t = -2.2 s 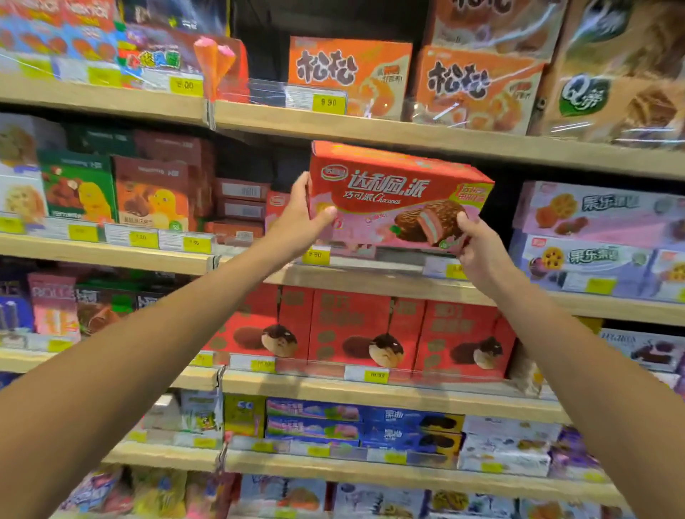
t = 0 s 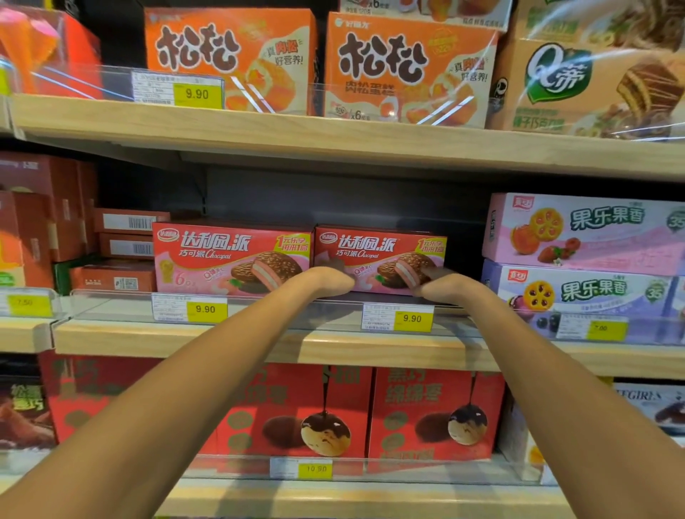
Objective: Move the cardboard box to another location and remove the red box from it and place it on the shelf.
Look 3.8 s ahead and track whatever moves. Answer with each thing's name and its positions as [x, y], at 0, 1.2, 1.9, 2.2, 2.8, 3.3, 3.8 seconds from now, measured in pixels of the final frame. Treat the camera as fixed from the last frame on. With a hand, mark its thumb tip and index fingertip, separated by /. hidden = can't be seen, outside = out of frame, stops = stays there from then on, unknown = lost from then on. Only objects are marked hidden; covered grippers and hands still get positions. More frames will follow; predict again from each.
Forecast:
left hand: [353, 279]/[341, 273] outside outside outside outside outside outside
right hand: [409, 293]/[414, 278] outside outside outside outside outside outside

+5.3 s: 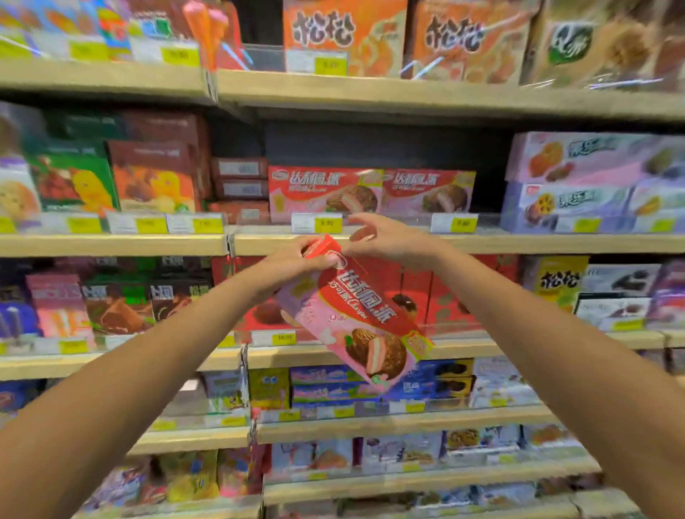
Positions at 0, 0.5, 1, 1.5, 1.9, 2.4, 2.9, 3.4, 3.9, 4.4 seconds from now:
red and pink choco pie box: [353, 316] [386, 176] [431, 162] [439, 191] [433, 198] [423, 196] [421, 194] [427, 194] stops
left hand: [343, 261]/[336, 251] [371, 135]/[351, 135] [454, 118]/[411, 111] [432, 166]/[408, 165] [417, 194]/[416, 162] [402, 178]/[406, 157] [394, 180]/[397, 160] [365, 183]/[368, 178] [270, 368]/[266, 344] outside
right hand: [340, 252]/[345, 224] [420, 167]/[432, 124] [460, 164]/[477, 127] [457, 186]/[467, 152] [446, 194]/[451, 162] [442, 189]/[442, 159] [432, 195]/[432, 162] [394, 195]/[384, 191] [298, 355]/[289, 358] outside

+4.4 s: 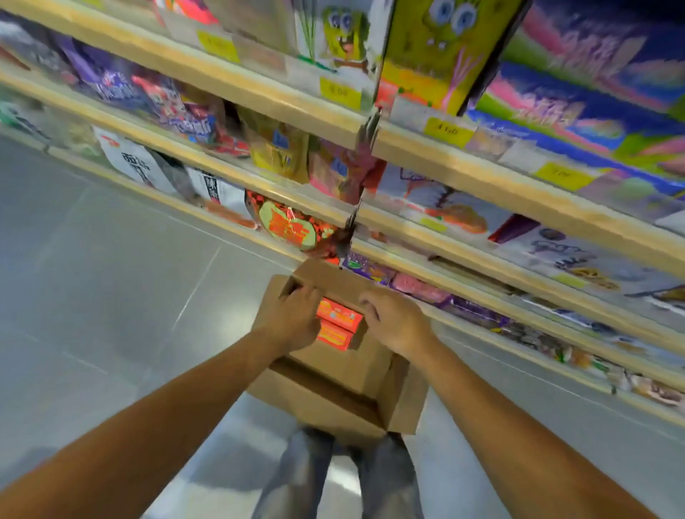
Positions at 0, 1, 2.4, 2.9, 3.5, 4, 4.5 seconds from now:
red and green choco pie box: [331, 335] [310, 328] [338, 358] [419, 307] hidden hidden hidden
left hand: [320, 316]/[324, 286] [317, 342]/[321, 326] [369, 349]/[378, 313] [533, 247]/[445, 236] unknown
right hand: [368, 303]/[358, 301] [330, 349]/[341, 336] [384, 349]/[383, 321] [620, 247]/[601, 227] unknown

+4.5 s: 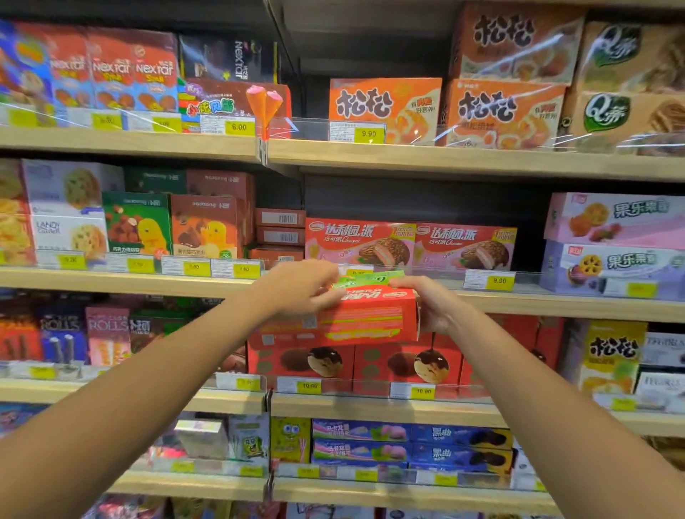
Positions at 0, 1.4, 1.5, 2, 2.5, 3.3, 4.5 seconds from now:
red and green choco pie box: [342, 310] [397, 310] [408, 296] [459, 238] [468, 237] [475, 251] [473, 248]
left hand: [349, 288]/[337, 282] [371, 215]/[359, 202] [366, 211]/[348, 203] [427, 236]/[409, 214] [464, 224]/[448, 191] [457, 235]/[464, 224] [438, 236]/[461, 216]
right hand: [386, 286]/[383, 294] [397, 252]/[396, 264] [432, 240]/[423, 256] [509, 230]/[514, 246] [502, 230]/[511, 205] [493, 252]/[501, 224] [485, 253]/[493, 224]

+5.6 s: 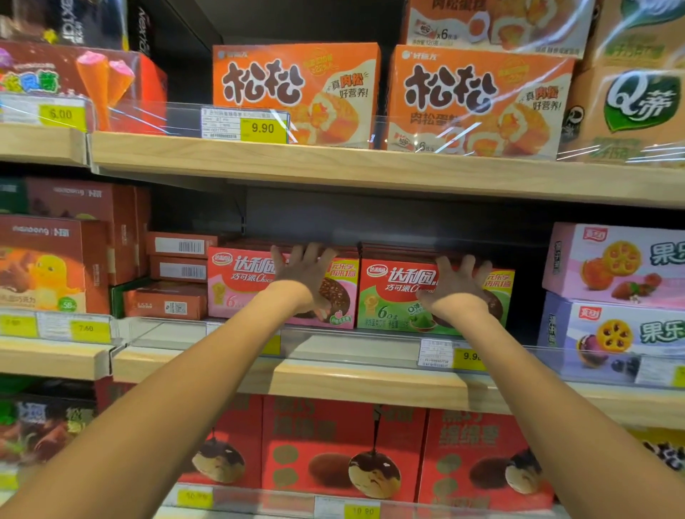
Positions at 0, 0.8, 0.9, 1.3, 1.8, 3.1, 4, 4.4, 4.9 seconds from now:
red and pink choco pie box: hidden hidden hidden outside outside outside outside outside [220, 517]
left hand: [330, 305]/[334, 248] [293, 288]/[276, 277] [263, 308]/[257, 293] outside/[156, 491] outside outside outside outside [234, 479]/[236, 443]
right hand: [419, 289]/[441, 256] [344, 293]/[352, 288] [313, 327]/[320, 311] outside/[204, 500] outside outside outside outside outside/[269, 444]

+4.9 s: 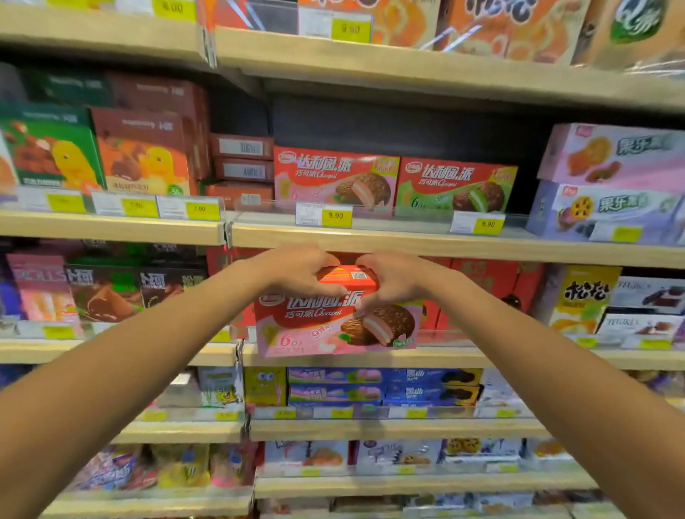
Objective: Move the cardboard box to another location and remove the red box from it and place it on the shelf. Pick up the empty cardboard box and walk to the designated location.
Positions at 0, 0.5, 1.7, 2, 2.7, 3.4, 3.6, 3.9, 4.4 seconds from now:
red and pink choco pie box: [338, 312] [364, 220] [336, 178] [337, 181] [338, 182] [339, 178] [345, 189] stops
left hand: [349, 288]/[337, 276] [384, 192]/[376, 166] [333, 186]/[331, 150] [326, 185]/[332, 146] [326, 181]/[333, 141] [330, 173]/[329, 140] [331, 170]/[317, 153] [295, 219]/[286, 192] [266, 413]/[260, 386]
right hand: [352, 313]/[356, 278] [380, 210]/[386, 186] [352, 179]/[358, 147] [358, 179]/[358, 151] [351, 175]/[355, 146] [356, 167]/[360, 156] [346, 170]/[351, 157] [340, 227]/[337, 203] [300, 402]/[294, 390]

